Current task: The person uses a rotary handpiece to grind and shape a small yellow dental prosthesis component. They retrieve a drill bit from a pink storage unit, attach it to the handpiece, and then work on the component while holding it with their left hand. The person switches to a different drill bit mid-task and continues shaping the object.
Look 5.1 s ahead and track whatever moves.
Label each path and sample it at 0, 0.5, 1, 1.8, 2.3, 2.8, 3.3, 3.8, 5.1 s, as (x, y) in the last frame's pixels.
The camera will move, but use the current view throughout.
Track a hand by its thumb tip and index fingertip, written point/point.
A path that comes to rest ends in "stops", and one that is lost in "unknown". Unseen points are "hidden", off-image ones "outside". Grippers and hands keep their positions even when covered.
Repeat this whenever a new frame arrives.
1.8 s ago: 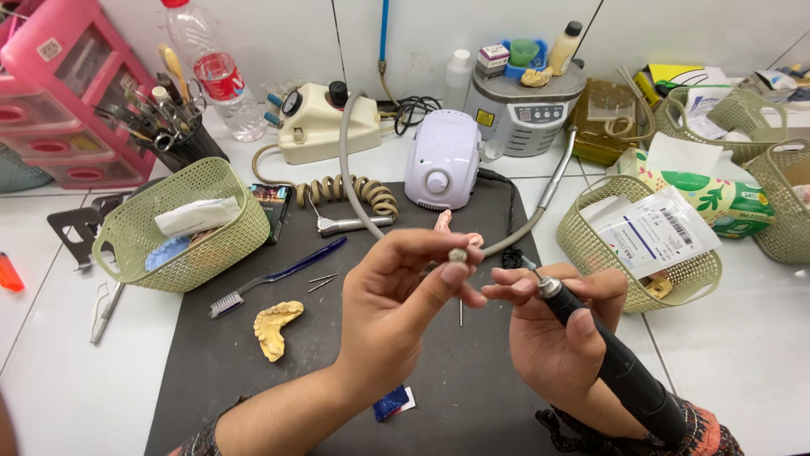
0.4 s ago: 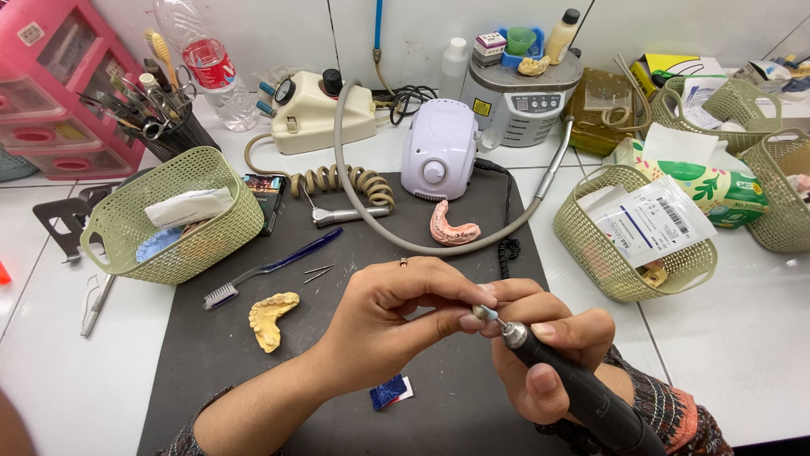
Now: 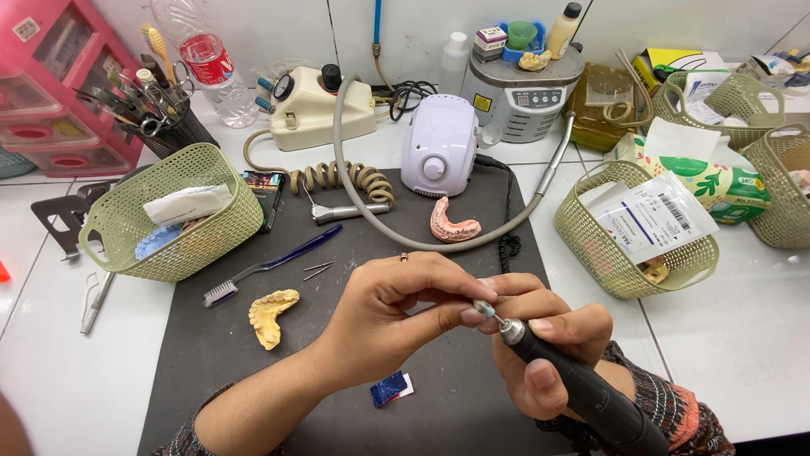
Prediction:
black rotary handpiece: (582, 389) (582, 383) (583, 381) (571, 352) (533, 388) (526, 388) (523, 387) (521, 387) (539, 347)
small dental crown: (481, 307) (477, 299) (477, 298) (462, 269) (449, 300) (450, 300) (450, 298) (450, 296) (444, 286)
left hand: (470, 313)/(486, 293) (466, 308)/(483, 289) (468, 308)/(482, 290) (451, 276)/(460, 259) (452, 310)/(441, 296) (451, 308)/(443, 296) (450, 307)/(444, 294) (450, 303)/(443, 293) (439, 296)/(443, 276)
right hand: (542, 360)/(546, 322) (542, 349)/(546, 315) (538, 347)/(544, 313) (528, 306)/(530, 281) (491, 344)/(511, 319) (479, 342)/(504, 320) (478, 340)/(503, 321) (471, 341)/(499, 321) (487, 293)/(500, 274)

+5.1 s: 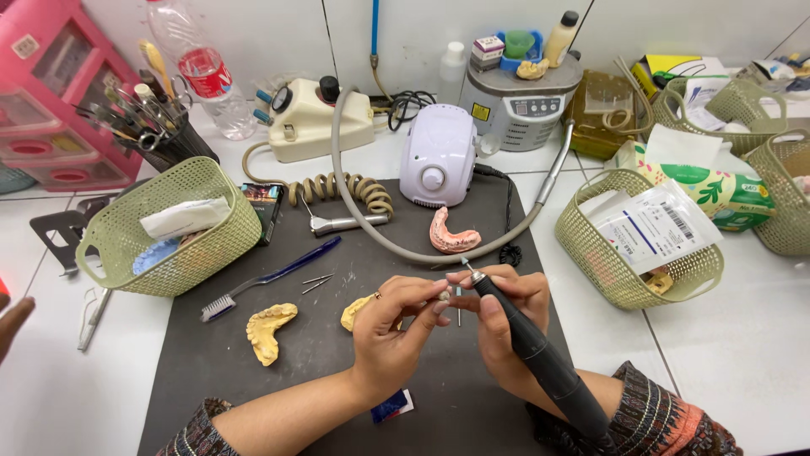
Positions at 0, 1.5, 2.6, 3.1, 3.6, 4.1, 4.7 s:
black rotary handpiece: (540, 356) (536, 374) (539, 408) (538, 407) (553, 402) stops
small dental crown: (444, 295) (435, 301) (446, 324) stops
left hand: (440, 305)/(443, 286) (428, 307)/(441, 286) (440, 331)/(454, 308) (438, 325)/(450, 304) stops
right hand: (488, 301)/(500, 283) (495, 330)/(505, 299) (497, 377)/(513, 345) (490, 370)/(505, 336) (504, 363)/(509, 333) stops

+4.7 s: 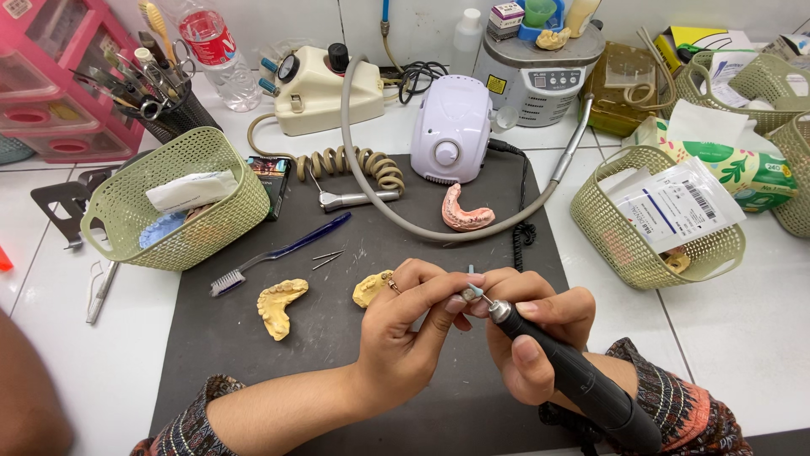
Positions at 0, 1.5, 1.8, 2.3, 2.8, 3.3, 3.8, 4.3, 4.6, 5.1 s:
right hand: (525, 339)/(533, 305) (526, 342)/(533, 312) (526, 338)/(533, 309) (526, 340)/(531, 311) (528, 341)/(532, 312) (531, 346)/(534, 317) (528, 352)/(530, 320) (530, 355)/(535, 323) (528, 357)/(533, 325) (524, 346)/(534, 314)

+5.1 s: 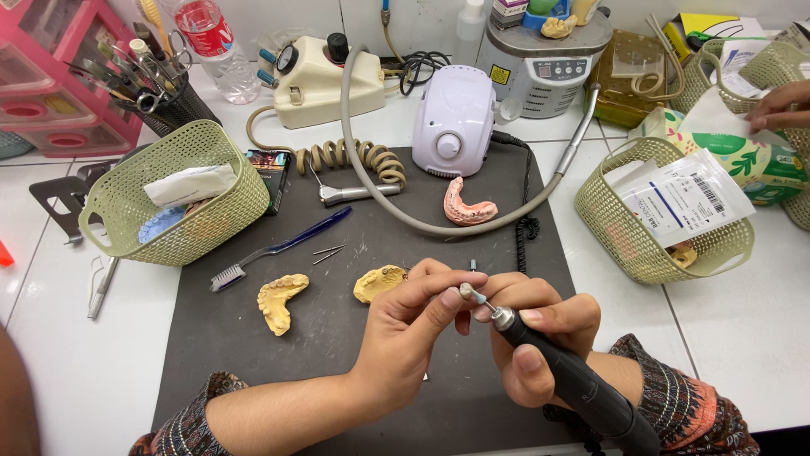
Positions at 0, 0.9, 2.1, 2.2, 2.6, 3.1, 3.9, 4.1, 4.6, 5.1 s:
black rotary handpiece: (578, 383) (575, 379) (574, 385) (572, 388) (578, 389) (575, 391) (572, 391) (572, 390) (569, 389) (557, 390)
small dental crown: (466, 290) (468, 292) (464, 295) (463, 294) (460, 304) stops
left hand: (454, 297)/(479, 282) (458, 301)/(479, 285) (456, 305)/(478, 292) (457, 304)/(477, 291) (455, 310)/(465, 291) (456, 311)/(462, 296) (461, 314)/(452, 303) (464, 315)/(455, 304) (465, 316)/(457, 306) (467, 318)/(451, 311)
right hand: (527, 344)/(537, 312) (526, 341)/(539, 308) (521, 350)/(535, 318) (518, 354)/(529, 320) (528, 361)/(538, 326) (523, 361)/(532, 326) (522, 356)/(539, 321) (520, 355)/(537, 320) (517, 356)/(533, 322) (504, 354)/(530, 323)

